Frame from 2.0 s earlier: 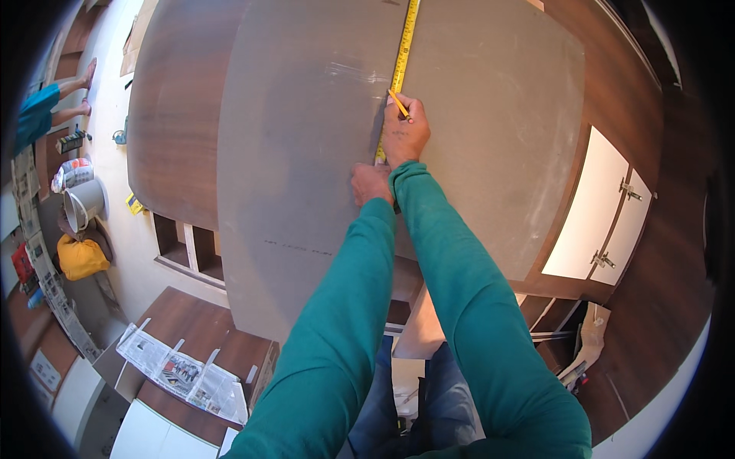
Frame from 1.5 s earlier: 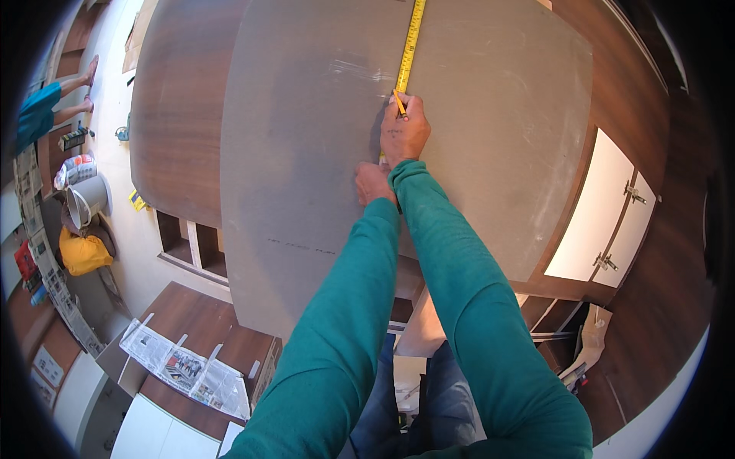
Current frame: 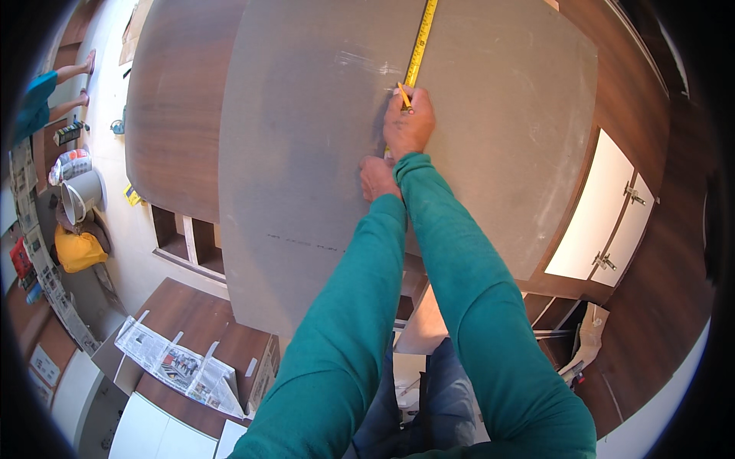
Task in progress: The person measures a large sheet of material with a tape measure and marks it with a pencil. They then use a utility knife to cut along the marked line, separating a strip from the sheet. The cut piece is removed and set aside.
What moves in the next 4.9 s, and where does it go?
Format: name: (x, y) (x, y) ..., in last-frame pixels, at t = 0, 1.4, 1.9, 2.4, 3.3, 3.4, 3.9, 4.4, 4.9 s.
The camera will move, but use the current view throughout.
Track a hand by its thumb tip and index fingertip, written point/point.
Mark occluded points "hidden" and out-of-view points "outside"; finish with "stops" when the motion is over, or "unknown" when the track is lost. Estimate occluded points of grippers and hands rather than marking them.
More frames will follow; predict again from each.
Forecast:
yellow tape measure with green-black case: (392, 172) (360, 193) (402, 200) (272, 327) (293, 365) (289, 364) (261, 375) (303, 387) (339, 382)
yellow pencil: (404, 96) (472, 269) (468, 267) (468, 262) (368, 276) (370, 275) (396, 244) (514, 236) (558, 292)
large grey L-shaped laminate sheet: (373, 132) (373, 132) (373, 132) (373, 132) (391, 116) (394, 109) (396, 81) (444, 115) (483, 175)
left hand: (393, 158)/(374, 168) (360, 148)/(361, 159) (420, 154)/(416, 164) (248, 305)/(258, 304) (273, 340)/(281, 340) (268, 339)/(276, 339) (233, 348)/(243, 344) (282, 358)/(292, 353) (328, 351)/(336, 348)
right hand: (396, 92)/(403, 90) (451, 272)/(467, 277) (444, 274)/(468, 273) (450, 270)/(466, 269) (358, 277)/(367, 280) (360, 276)/(367, 278) (392, 246)/(401, 241) (512, 240)/(514, 239) (553, 297)/(556, 294)

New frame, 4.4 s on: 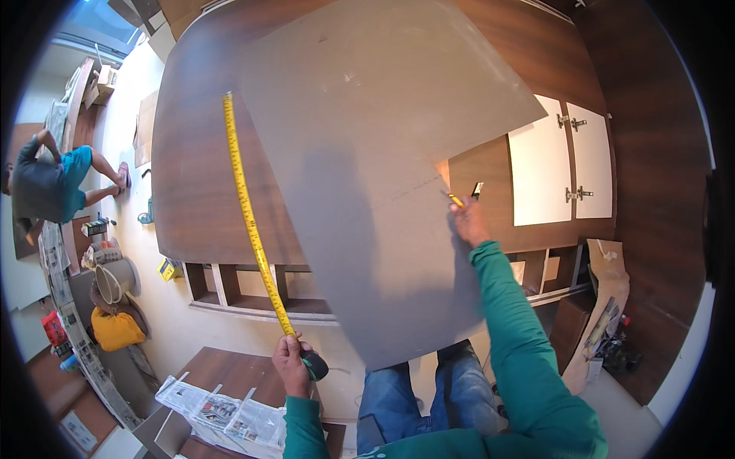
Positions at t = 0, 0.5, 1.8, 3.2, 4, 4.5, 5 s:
yellow tape measure with green-black case: (312, 365) (343, 357) (325, 331) (419, 221) (407, 238) (390, 257) (402, 256)
yellow pencil: (455, 200) (538, 238) (447, 218) stops
large grey L-shaped laminate sheet: (379, 143) (436, 176) (434, 173) (441, 180) (428, 190) stops
left hand: (290, 336)/(300, 335) (326, 324)/(335, 327) (314, 299)/(321, 306) (425, 190)/(422, 198) (414, 206)/(414, 218) (397, 224)/(396, 239) (400, 225)/(394, 236)
right hand: (453, 203)/(458, 203) (537, 244)/(538, 240) (426, 231)/(469, 217) (425, 236)/(462, 222) (426, 232)/(468, 220) stops

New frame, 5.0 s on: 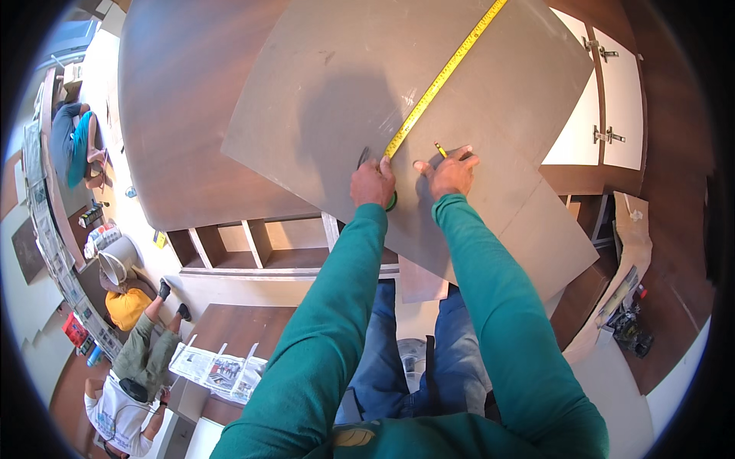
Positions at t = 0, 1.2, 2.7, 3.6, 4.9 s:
yellow pencil: (442, 151) (443, 153) (459, 151) (445, 132) (437, 132)
right hand: (418, 167)/(474, 151) (417, 166)/(474, 149) (440, 163)/(477, 151) (428, 127)/(428, 125) (423, 126)/(424, 125)

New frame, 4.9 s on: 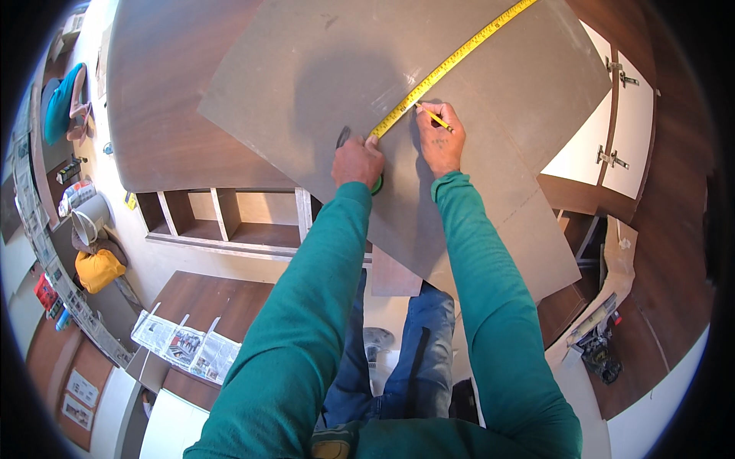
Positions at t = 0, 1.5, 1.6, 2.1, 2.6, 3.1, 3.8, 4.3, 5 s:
yellow tape measure with green-black case: (376, 182) (374, 184) (374, 184) (374, 184) (373, 190) (294, 100) (250, 88) (259, 79) (268, 70)
yellow pencil: (436, 118) (436, 120) (436, 118) (438, 117) (455, 164) (373, 190) (372, 191) (375, 193) (378, 191)
left hand: (374, 141)/(367, 151) (372, 141)/(365, 151) (373, 142)/(366, 151) (372, 141)/(365, 151) (371, 147)/(366, 158) (299, 51)/(301, 69) (255, 47)/(256, 66) (256, 45)/(253, 61) (259, 42)/(251, 56)
right hand: (422, 110)/(423, 109) (422, 111)/(423, 111) (421, 111)/(423, 111) (422, 110)/(424, 110) (434, 147)/(431, 146) (365, 171)/(368, 156) (365, 176)/(372, 161) stops

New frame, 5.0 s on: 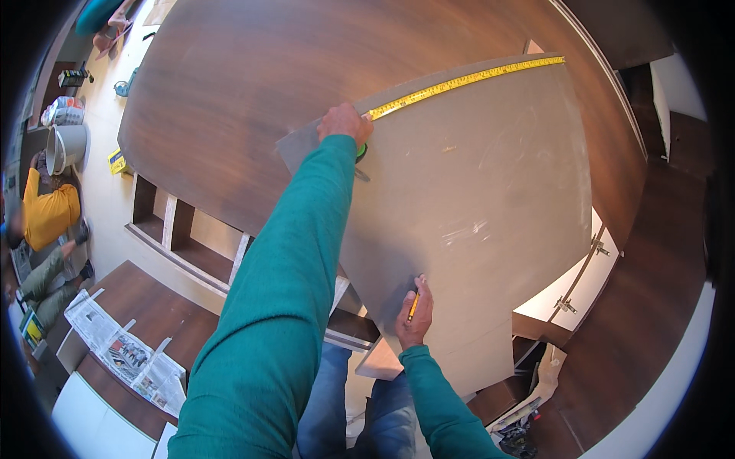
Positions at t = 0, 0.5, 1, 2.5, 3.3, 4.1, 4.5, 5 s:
yellow pencil: (413, 306) (433, 291) (419, 288) (436, 116) (429, 111) (430, 110) (429, 109) (454, 223)
right hand: (412, 293)/(419, 280) (430, 280)/(433, 268) (416, 280)/(423, 261) (421, 109)/(423, 108) (416, 104)/(419, 104) (414, 103)/(418, 103) (414, 105)/(418, 104) (450, 212)/(439, 215)

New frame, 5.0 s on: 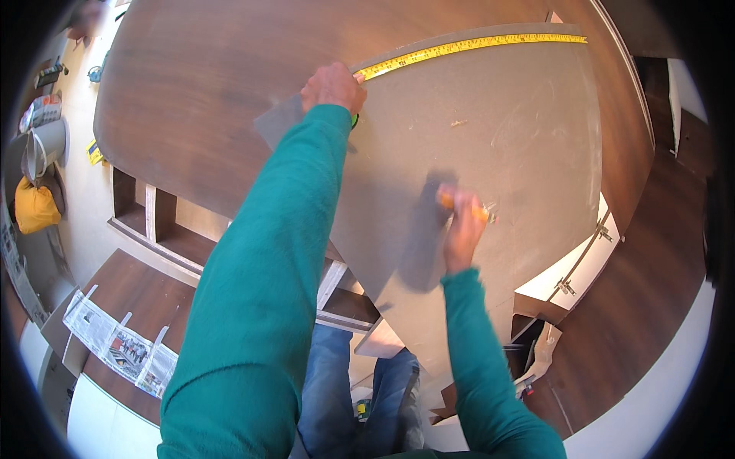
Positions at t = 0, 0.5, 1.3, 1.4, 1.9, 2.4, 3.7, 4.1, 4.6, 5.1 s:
yellow tape measure with green-black case: (353, 117) (321, 155) (278, 282) (288, 286) (329, 334) (389, 366) (478, 396) stops
yellow pencil: (465, 208) (396, 360) (390, 367) (390, 367) (386, 368) hidden hidden hidden hidden hidden
large grey L-shaped laminate sheet: (459, 207) (459, 207) (459, 207) (459, 207) (459, 207) (459, 207) (451, 214) (445, 211) (439, 208) (442, 215)
left hand: (359, 81)/(341, 87) (308, 107)/(319, 126) (248, 260)/(263, 253) (259, 265)/(276, 259) (337, 308)/(339, 303) (400, 337)/(392, 348) (393, 313)/(367, 312) (378, 301)/(352, 301) (370, 292)/(346, 290) (378, 297)/(353, 292)
right hand: (461, 196)/(448, 197) (388, 356)/(386, 355) (384, 369)/(378, 369) (383, 369)/(376, 368) (385, 371)/(379, 367) (405, 392)/(396, 366) (480, 401)/(472, 398) (489, 403)/(483, 395) (478, 409)/(468, 404) (469, 407)/(461, 406)

